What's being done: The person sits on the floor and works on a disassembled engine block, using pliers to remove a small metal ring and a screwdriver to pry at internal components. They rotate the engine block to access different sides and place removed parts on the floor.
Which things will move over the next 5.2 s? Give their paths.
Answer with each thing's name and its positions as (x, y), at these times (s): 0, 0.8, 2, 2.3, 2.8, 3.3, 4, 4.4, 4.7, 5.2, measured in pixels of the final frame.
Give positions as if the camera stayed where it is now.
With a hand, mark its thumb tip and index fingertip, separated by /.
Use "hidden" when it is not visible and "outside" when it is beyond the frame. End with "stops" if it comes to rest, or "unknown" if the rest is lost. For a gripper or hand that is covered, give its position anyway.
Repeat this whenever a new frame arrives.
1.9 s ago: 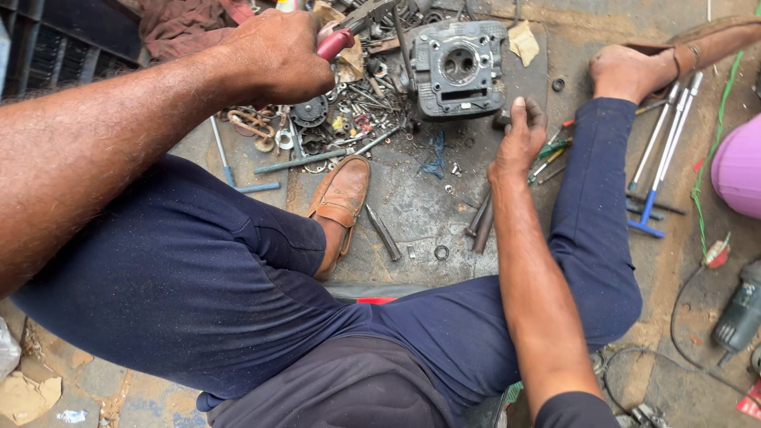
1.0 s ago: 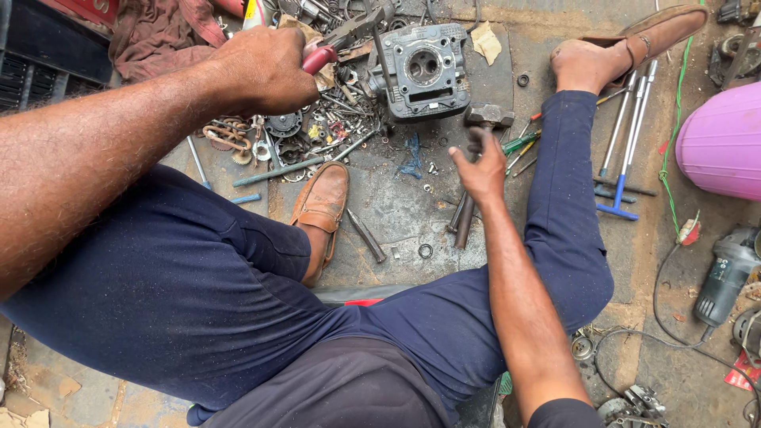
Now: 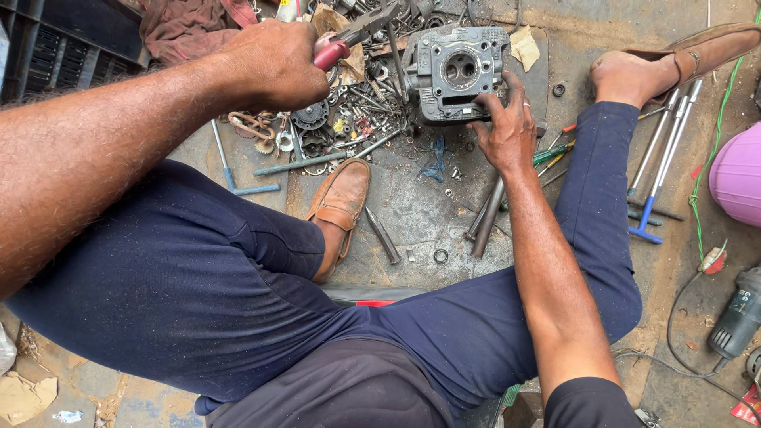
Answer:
finned engine cylinder head: (459, 74) (453, 112) (464, 106) (463, 106) (457, 111) (459, 108) (462, 105) stops
red-handled pliers: (347, 40) (346, 37) (353, 48) (352, 48) (351, 47) (352, 48) (356, 50) (359, 50) (359, 50) (354, 45)
long thin metal rod: (396, 57) (397, 54) (402, 67) stops
left hand: (314, 80)/(295, 68) (317, 75)/(297, 61) (328, 84)/(302, 67) (329, 82)/(302, 66) (321, 84)/(302, 64) (321, 86)/(301, 67) (326, 88)/(308, 68) (330, 85)/(311, 67) (332, 86)/(310, 69) (325, 82)/(304, 62)
right hand: (469, 128)/(480, 100) (464, 136)/(485, 117) (474, 143)/(505, 103) (472, 147)/(500, 104) (472, 152)/(496, 111) (476, 144)/(505, 101) (480, 141)/(509, 95) (479, 141)/(508, 95) (481, 139)/(509, 95) (483, 136)/(512, 92)

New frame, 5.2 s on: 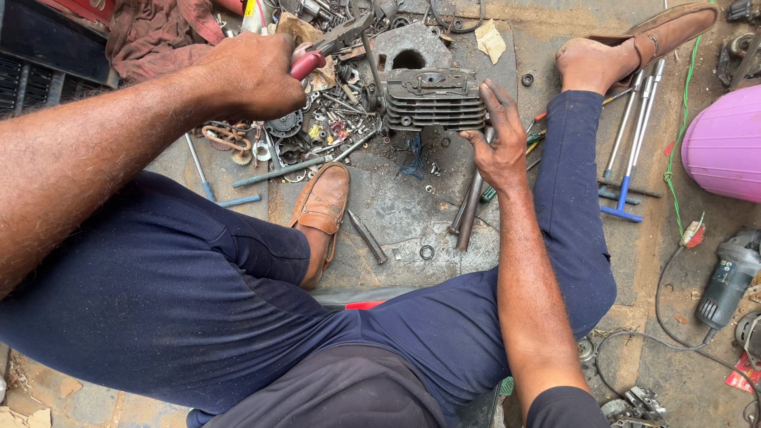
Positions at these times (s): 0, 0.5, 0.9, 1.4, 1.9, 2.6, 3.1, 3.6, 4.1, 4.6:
red-handled pliers: (321, 50) (322, 55) (323, 46) (321, 45) (312, 40) (308, 38) (307, 35) (307, 38) stops
long thin metal rod: (372, 65) (376, 72) (382, 63) (376, 58) (367, 53) (364, 51) (363, 48) stops
left hand: (294, 88)/(273, 70) (324, 113)/(268, 97) (333, 77)/(294, 66) (324, 85)/(282, 68) (284, 85)/(270, 66) (280, 89)/(265, 68) (279, 90)/(265, 67) (278, 90)/(263, 68) (279, 92)/(259, 67) (279, 88)/(258, 60)

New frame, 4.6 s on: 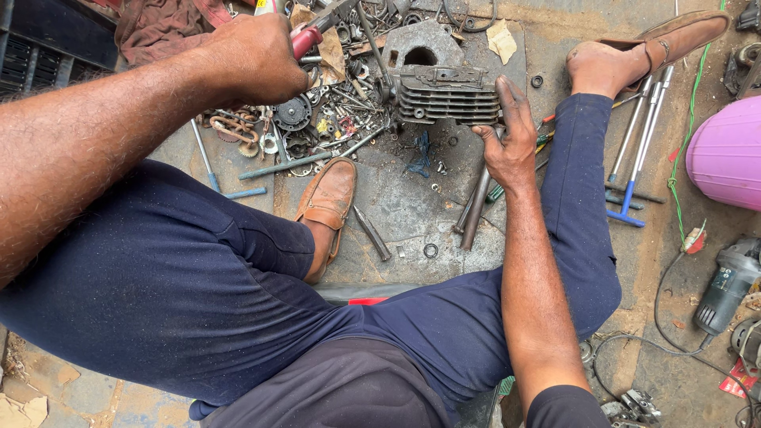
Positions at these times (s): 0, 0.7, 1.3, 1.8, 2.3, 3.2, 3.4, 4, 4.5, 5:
red-handled pliers: (316, 29) (315, 27) (313, 27) (310, 26) (301, 68) (293, 81) (294, 78) (292, 75) (295, 57) (300, 39)
long thin metal rod: (372, 42) (371, 40) (370, 41) (369, 41) (338, 77) hidden hidden (352, 93) stops
left hand: (291, 78)/(271, 49) (293, 82)/(271, 62) (294, 82)/(266, 55) (285, 76)/(267, 59) (275, 85)/(245, 33) (268, 109)/(238, 94) (268, 109)/(244, 92) (267, 108)/(247, 85) (272, 89)/(252, 75) (289, 78)/(266, 64)

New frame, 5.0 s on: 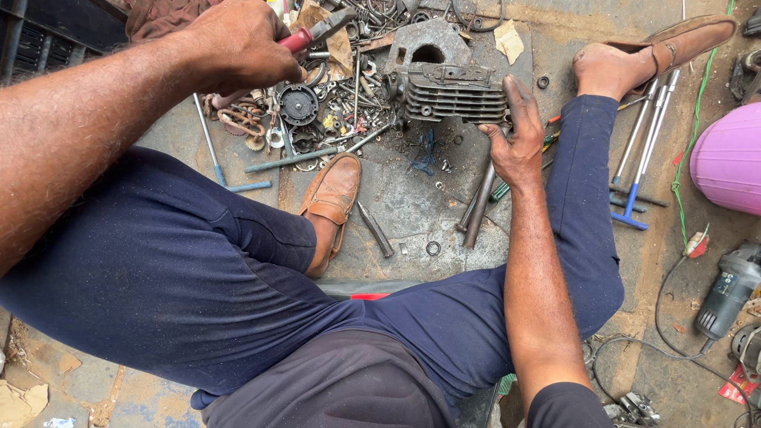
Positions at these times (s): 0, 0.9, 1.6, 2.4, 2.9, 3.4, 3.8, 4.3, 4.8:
finned engine cylinder head: (452, 93) (454, 93) (454, 94) (475, 100) (475, 124) (463, 129) (468, 100) stops
red-handled pliers: (306, 37) (282, 52) (272, 45) (273, 49) (267, 54) (270, 52) (271, 32) (284, 19) (282, 20)
left hand: (293, 75)/(271, 61) (334, 42)/(314, 50) (262, 16)/(291, 29) (268, 20)/(292, 40) (305, 13)/(278, 64) (313, 12)/(286, 42) (314, 20)/(287, 24) (319, 37)/(293, 21) (313, 41)/(287, 30)
right hand: (475, 125)/(506, 79) (479, 125)/(508, 78) (478, 126)/(507, 79) (504, 123)/(523, 101) (501, 161)/(516, 128) (492, 157)/(507, 123) (485, 126)/(498, 110) (462, 137)/(471, 121) (486, 111)/(493, 102)

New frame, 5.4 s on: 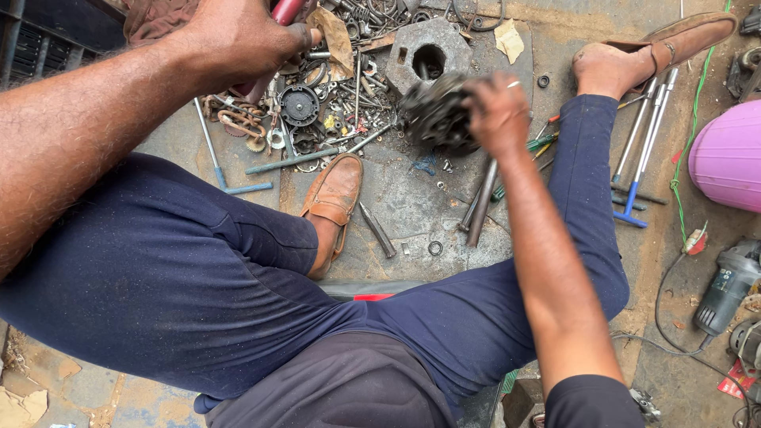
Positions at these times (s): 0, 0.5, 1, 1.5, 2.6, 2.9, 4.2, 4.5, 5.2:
finned engine cylinder head: (442, 114) (426, 123) (426, 123) (422, 124) (422, 139) (426, 123) stops
red-handled pliers: (283, 18) (277, 23) (293, 20) (294, 20) (301, 27) (293, 27) (321, 39) (414, 136) (488, 195)
left hand: (309, 43)/(286, 31) (312, 41)/(283, 46) (310, 59)/(296, 47) (308, 53)/(288, 45) (314, 62)/(295, 44) (305, 60)/(279, 61) (337, 76)/(325, 55) (402, 165)/(383, 137) (353, 130)/(367, 75)
right hand: (472, 98)/(467, 86) (466, 164)/(459, 146) (475, 128)/(476, 118) (435, 128)/(453, 84) (442, 164)/(452, 129) (462, 132)/(481, 97) (362, 290)/(350, 253) (442, 201)/(395, 165) (469, 201)/(470, 191)

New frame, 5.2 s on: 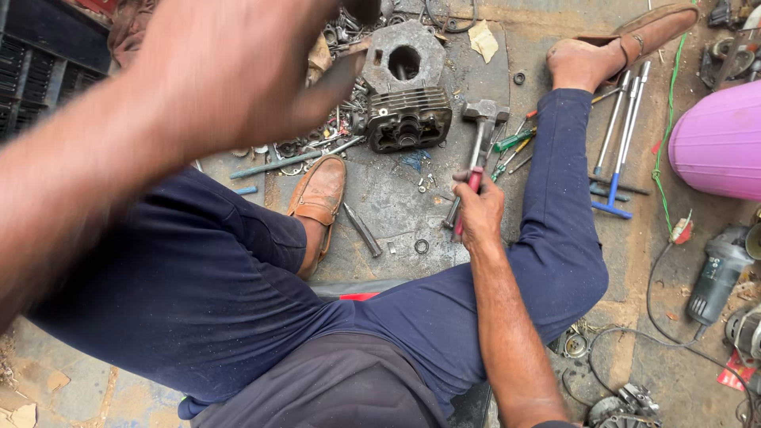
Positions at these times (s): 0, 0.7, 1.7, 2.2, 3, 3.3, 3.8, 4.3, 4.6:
red-handled pliers: (473, 181) (475, 182) (434, 167) (442, 163) (452, 156) stops
left hand: (340, 92)/(350, 39) (349, 289)/(363, 263) (321, 45)/(336, 30) (307, 33)/(320, 19) stops
right hand: (456, 188)/(456, 178) (456, 203)/(463, 178) (426, 193)/(423, 181) (434, 190)/(432, 170) (453, 179)/(444, 172) (450, 172)/(441, 164) (439, 163)/(435, 163) (442, 170)/(449, 164) (454, 176)/(462, 165)

